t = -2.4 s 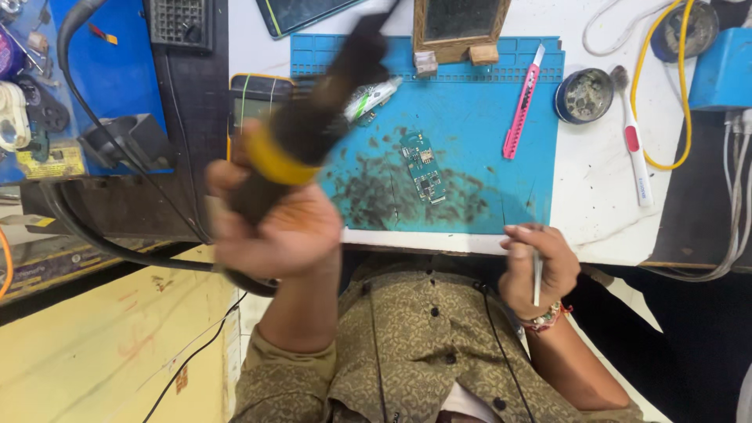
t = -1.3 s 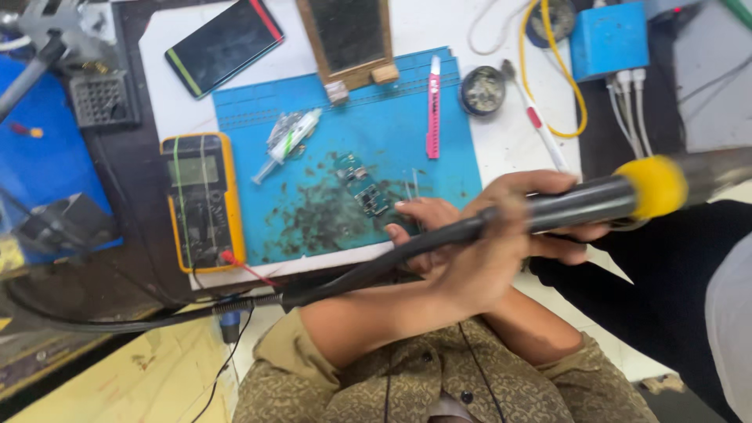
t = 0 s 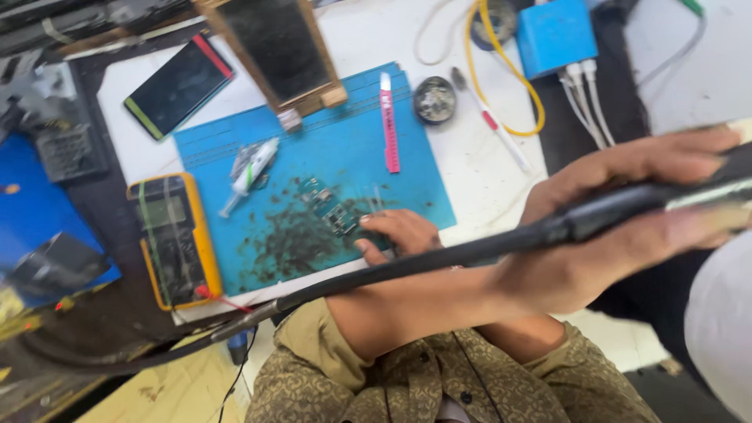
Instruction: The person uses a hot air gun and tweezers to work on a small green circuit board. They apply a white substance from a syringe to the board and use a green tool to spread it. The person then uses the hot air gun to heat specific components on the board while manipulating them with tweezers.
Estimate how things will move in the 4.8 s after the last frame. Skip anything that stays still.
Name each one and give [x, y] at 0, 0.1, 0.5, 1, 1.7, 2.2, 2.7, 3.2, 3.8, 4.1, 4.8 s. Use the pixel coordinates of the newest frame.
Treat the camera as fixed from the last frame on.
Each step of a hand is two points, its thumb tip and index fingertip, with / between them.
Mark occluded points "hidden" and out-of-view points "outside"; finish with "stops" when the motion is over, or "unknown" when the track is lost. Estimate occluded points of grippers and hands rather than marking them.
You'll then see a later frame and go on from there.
black and yellow hot air gun: [676, 188] [625, 206] [171, 231] [139, 321] [215, 259] [211, 222] [210, 222] [220, 222] stops
metal tweezers: [381, 214] [382, 218] [389, 228] [364, 223] [374, 226] [381, 226] [378, 227] [374, 229] stops
small green circuit board: [328, 206] [328, 206] [328, 206] [346, 230] [321, 213] [315, 215] stops
left hand: [665, 240]/[673, 188] [587, 262]/[587, 204] [201, 314]/[183, 276] [132, 288]/[139, 289] [229, 235]/[224, 258] [223, 191]/[220, 220] [249, 191]/[236, 220] [266, 192]/[252, 220] [269, 196]/[256, 224] stops
right hand: [360, 243]/[366, 221] [361, 245]/[367, 224] [365, 240]/[368, 222] [344, 242]/[355, 214] [355, 234]/[355, 215] [369, 223]/[371, 199] [361, 222]/[355, 207] [357, 225]/[358, 216] stops

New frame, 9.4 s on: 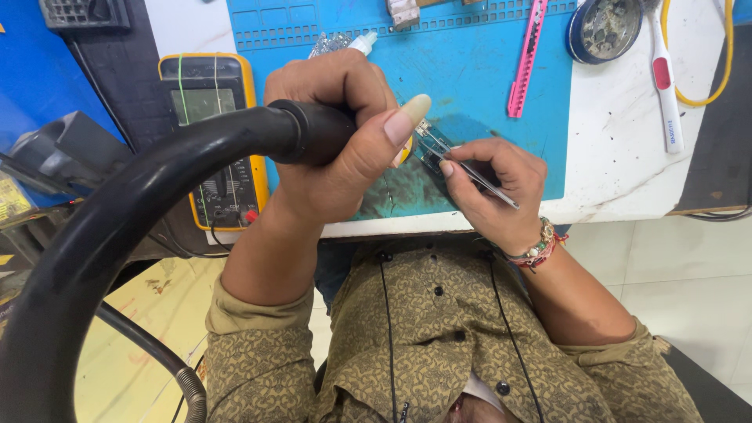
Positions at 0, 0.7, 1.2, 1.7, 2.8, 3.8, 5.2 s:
black and yellow hot air gun: [334, 134] [335, 133] [334, 133] [335, 134] [333, 135] [331, 137] outside
left hand: [416, 109]/[376, 137] [419, 109]/[377, 142] [416, 108]/[379, 137] [416, 108]/[379, 137] [413, 111]/[376, 139] [413, 114]/[373, 140] outside

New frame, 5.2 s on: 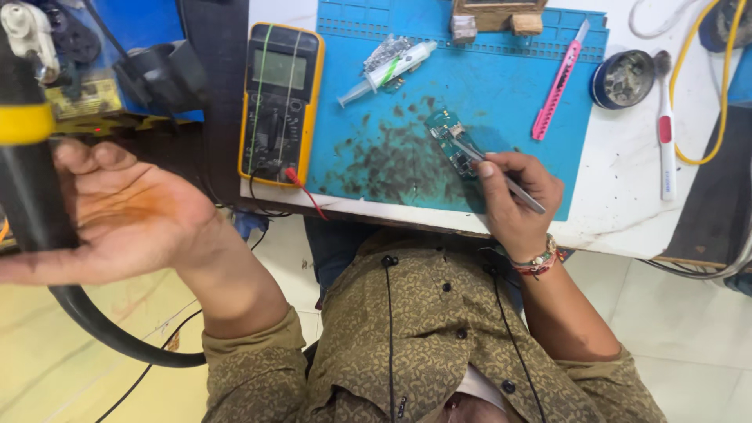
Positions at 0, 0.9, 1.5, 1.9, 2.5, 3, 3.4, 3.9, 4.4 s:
black and yellow hot air gun: [23, 135] [64, 88] [85, 62] [90, 70] [90, 70] [90, 70] [102, 99] [106, 92] [106, 92]

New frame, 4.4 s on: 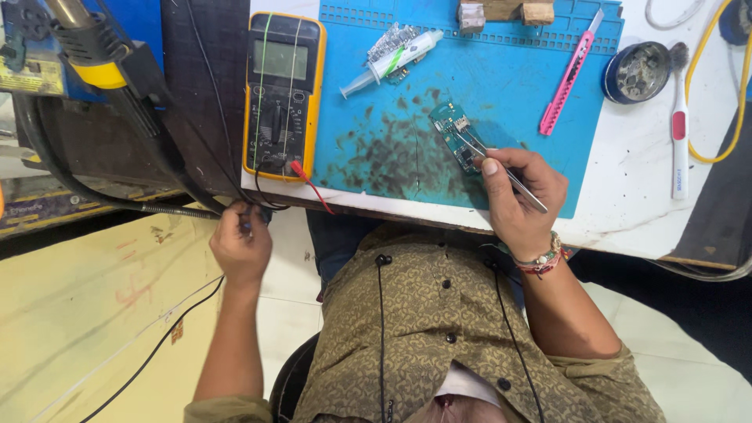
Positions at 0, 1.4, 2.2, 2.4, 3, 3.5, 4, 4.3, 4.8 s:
metal tweezers: [503, 173] [533, 179] [618, 188] [706, 178] [687, 216] [496, 155] [550, 168] [549, 169] [522, 171]
small green circuit board: [459, 136] [459, 136] [472, 145] [469, 144] [471, 150] [474, 139] [473, 132] stops
white syringe with green label: [394, 61] [394, 61] [394, 61] [394, 61] [394, 61] [394, 61] [407, 51] [407, 69] [439, 144]
left hand: [256, 206]/[247, 202] [431, 155]/[435, 102] [452, 169]/[449, 115] [457, 169]/[444, 121] [449, 184]/[452, 133] [446, 172]/[456, 135] [406, 72]/[388, 33] [409, 86]/[400, 59] [437, 155]/[434, 128]
right hand: [490, 158]/[492, 152] [511, 168]/[533, 141] [577, 172]/[638, 139] [654, 176]/[743, 143] [683, 252]/[682, 225] [484, 173]/[489, 148] [538, 168]/[558, 145] [538, 171]/[554, 145] [521, 173]/[524, 159]

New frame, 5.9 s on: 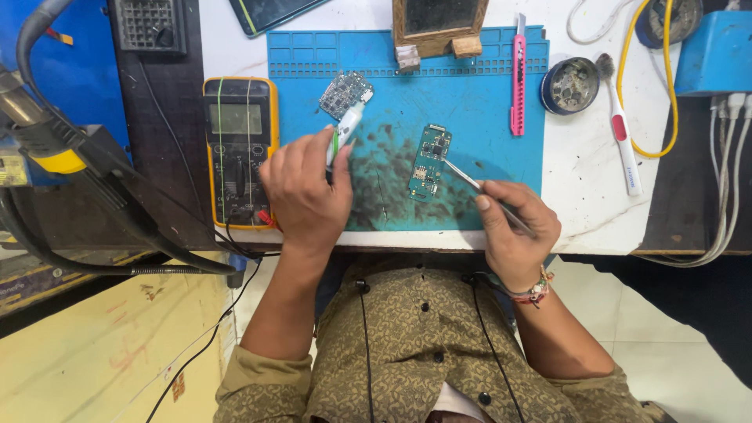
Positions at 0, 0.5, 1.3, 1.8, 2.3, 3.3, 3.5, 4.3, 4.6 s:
metal tweezers: [488, 196] [472, 205] [465, 208] [465, 214] [463, 213] [498, 117] stops
green-handled soldering iron: hidden hidden hidden hidden hidden hidden hidden outside [519, 227]
left hand: [353, 152]/[335, 132] [426, 206]/[413, 178] [431, 208]/[412, 176] [428, 206]/[414, 174] [428, 209]/[414, 172] [431, 207]/[411, 174] [434, 219]/[420, 187] [443, 211]/[430, 156] [440, 211]/[427, 184]
right hand: [482, 198]/[487, 185] [468, 204]/[471, 198] [466, 207]/[465, 198] [466, 212]/[464, 204] [465, 214]/[462, 205] [511, 185]/[565, 130] [741, 134]/[750, 95] [722, 168]/[736, 155] [507, 216]/[515, 211]

